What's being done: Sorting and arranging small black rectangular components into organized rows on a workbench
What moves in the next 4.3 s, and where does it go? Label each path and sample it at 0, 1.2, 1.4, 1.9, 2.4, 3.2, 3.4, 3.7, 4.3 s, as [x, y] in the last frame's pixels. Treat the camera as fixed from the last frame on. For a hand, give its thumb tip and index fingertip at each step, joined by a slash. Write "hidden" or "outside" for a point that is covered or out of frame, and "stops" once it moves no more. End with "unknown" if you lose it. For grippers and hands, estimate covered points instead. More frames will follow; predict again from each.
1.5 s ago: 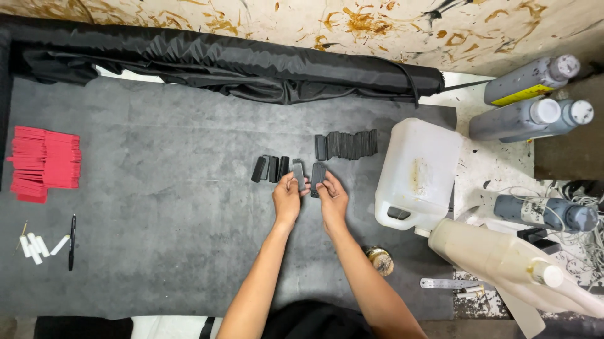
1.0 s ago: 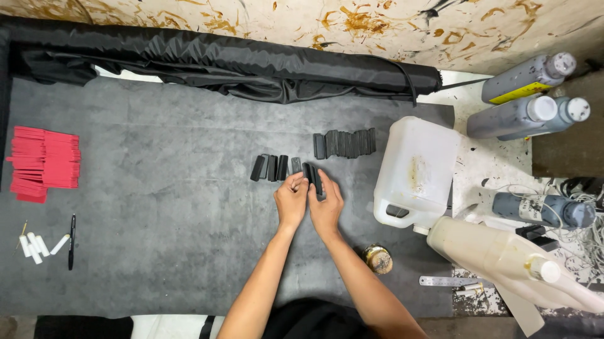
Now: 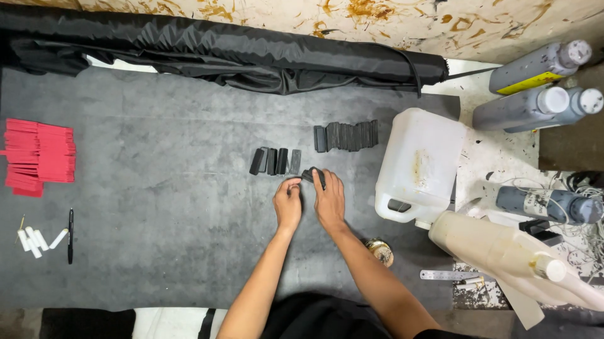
stack of black rectangular strips: [314, 176] [362, 166] [369, 162] stops
left hand: [296, 187]/[301, 181] [357, 173]/[359, 166] [365, 172]/[366, 164] [347, 178]/[349, 165] [259, 187]/[259, 173] [246, 189]/[246, 179] [248, 189]/[248, 179] [246, 186]/[244, 175] [265, 170]/[252, 158]
right hand: [319, 185]/[315, 170] [356, 177]/[371, 168] [361, 176]/[377, 165] [362, 176]/[378, 159] [352, 176]/[374, 161] [359, 170]/[381, 158] [365, 171]/[378, 159] [350, 171]/[362, 161] [297, 171]/[300, 165]

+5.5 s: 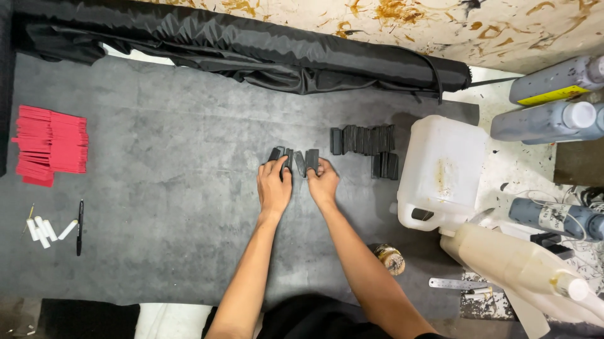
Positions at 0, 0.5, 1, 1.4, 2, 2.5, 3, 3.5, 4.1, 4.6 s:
stack of black rectangular strips: [311, 161] [332, 179] [329, 185] [333, 183] [319, 195] [309, 191] [310, 191] [300, 196] [274, 195] [278, 181]
flat dark gray strip: [300, 163] [300, 163] [300, 163] [300, 163] [300, 163] [300, 163] [300, 163] [300, 163] [302, 161] [283, 184]
left hand: [285, 170]/[287, 159] [320, 186]/[323, 179] [324, 187]/[324, 178] [335, 195]/[326, 182] [318, 196]/[315, 188] [304, 199]/[307, 190] [304, 199]/[308, 186] [307, 200]/[307, 190] [263, 186]/[280, 184] [259, 174]/[281, 168]
right hand: [311, 169]/[315, 160] [331, 190]/[336, 180] [330, 194]/[335, 181] [330, 193]/[332, 182] [321, 206]/[320, 190] [317, 200]/[316, 189] [322, 199]/[319, 187] [307, 213]/[302, 204] [305, 171]/[306, 166] [283, 189]/[282, 174]

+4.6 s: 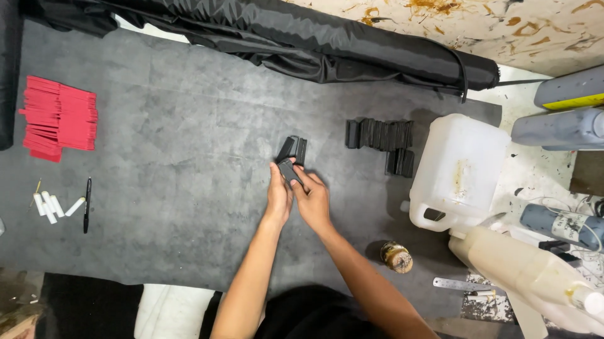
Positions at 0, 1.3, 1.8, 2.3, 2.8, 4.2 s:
stack of black rectangular strips: [290, 173] [374, 164] [382, 165] [386, 165] [398, 159] [394, 165]
left hand: [271, 165]/[293, 159] [369, 167]/[360, 158] [379, 169]/[370, 156] [379, 169]/[372, 158] [387, 165]/[378, 155] [288, 156]/[282, 144]
right hand: [294, 182]/[294, 166] [378, 178]/[385, 174] [385, 173]/[391, 175] [400, 170]/[410, 160] [396, 168]/[406, 158] [295, 159]/[306, 148]

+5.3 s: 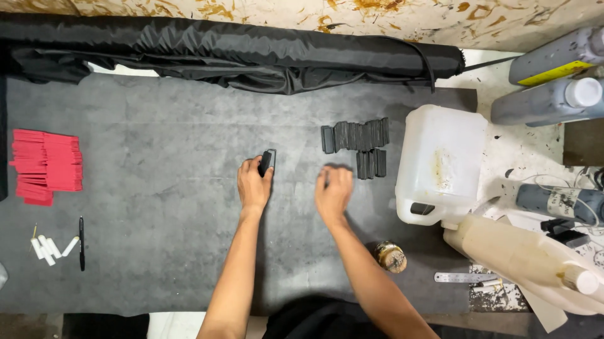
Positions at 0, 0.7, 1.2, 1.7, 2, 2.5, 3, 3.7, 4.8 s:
stack of black rectangular strips: [265, 162] [262, 167] [280, 184] [312, 183] [312, 187] [305, 188] stops
thin stack of black strips: [272, 159] [284, 164] [352, 164] [353, 167] [352, 167] [341, 171] [346, 170] [349, 169] [351, 161]
left hand: [270, 170]/[260, 159] [262, 170]/[261, 165] [280, 188]/[280, 182] [312, 189]/[315, 184] [312, 192]/[314, 188] [305, 193]/[308, 189] stops
right hand: [323, 171]/[323, 171] [283, 168]/[286, 167] [349, 169]/[358, 161] [349, 184]/[361, 183] [344, 181]/[356, 184] [343, 185]/[342, 180] [347, 182]/[350, 180] [346, 169]/[350, 163] [349, 177]/[347, 168]

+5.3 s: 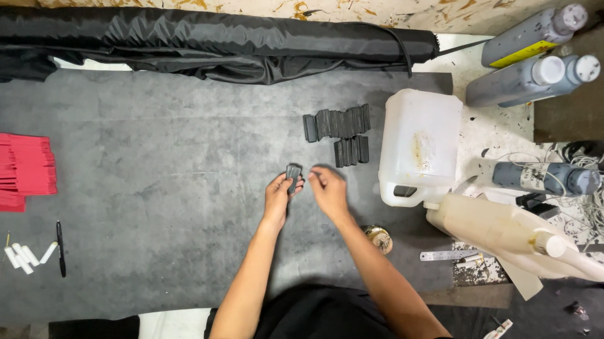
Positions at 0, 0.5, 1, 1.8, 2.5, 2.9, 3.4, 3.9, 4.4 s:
stack of black rectangular strips: [293, 176] [332, 150] stops
thick bundle of black strips: [544, 211] [544, 211] [544, 211] [544, 211] [544, 211] [536, 200] [525, 198] outside [427, 241]
left hand: [292, 179]/[296, 173] [314, 169]/[311, 158] [327, 157]/[327, 148] [312, 208]/[319, 215] [432, 267]/[427, 284] [459, 291]/[455, 309] [487, 283]/[481, 299] [589, 316]/[572, 314] [422, 230]/[419, 222]
right hand: [309, 173]/[310, 169] [332, 162]/[337, 150] [357, 156]/[369, 144] [331, 240]/[334, 222] [536, 266]/[524, 261] [545, 200]/[534, 215] [529, 194]/[515, 209] outside [426, 263]/[454, 233]

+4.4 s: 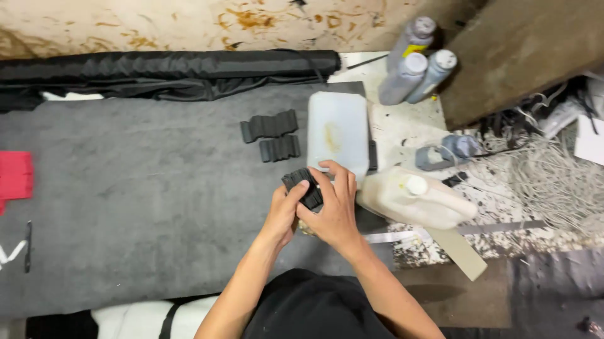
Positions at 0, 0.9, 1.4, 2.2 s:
thick bundle of black strips: [304, 187] [209, 174] [219, 167] [228, 134]
left hand: [305, 182]/[311, 182] [216, 169]/[222, 167] [214, 154]/[226, 155] [212, 149]/[213, 142]
right hand: [298, 201]/[309, 169] [208, 195]/[208, 154] [216, 179]/[224, 160] [223, 146]/[237, 131]

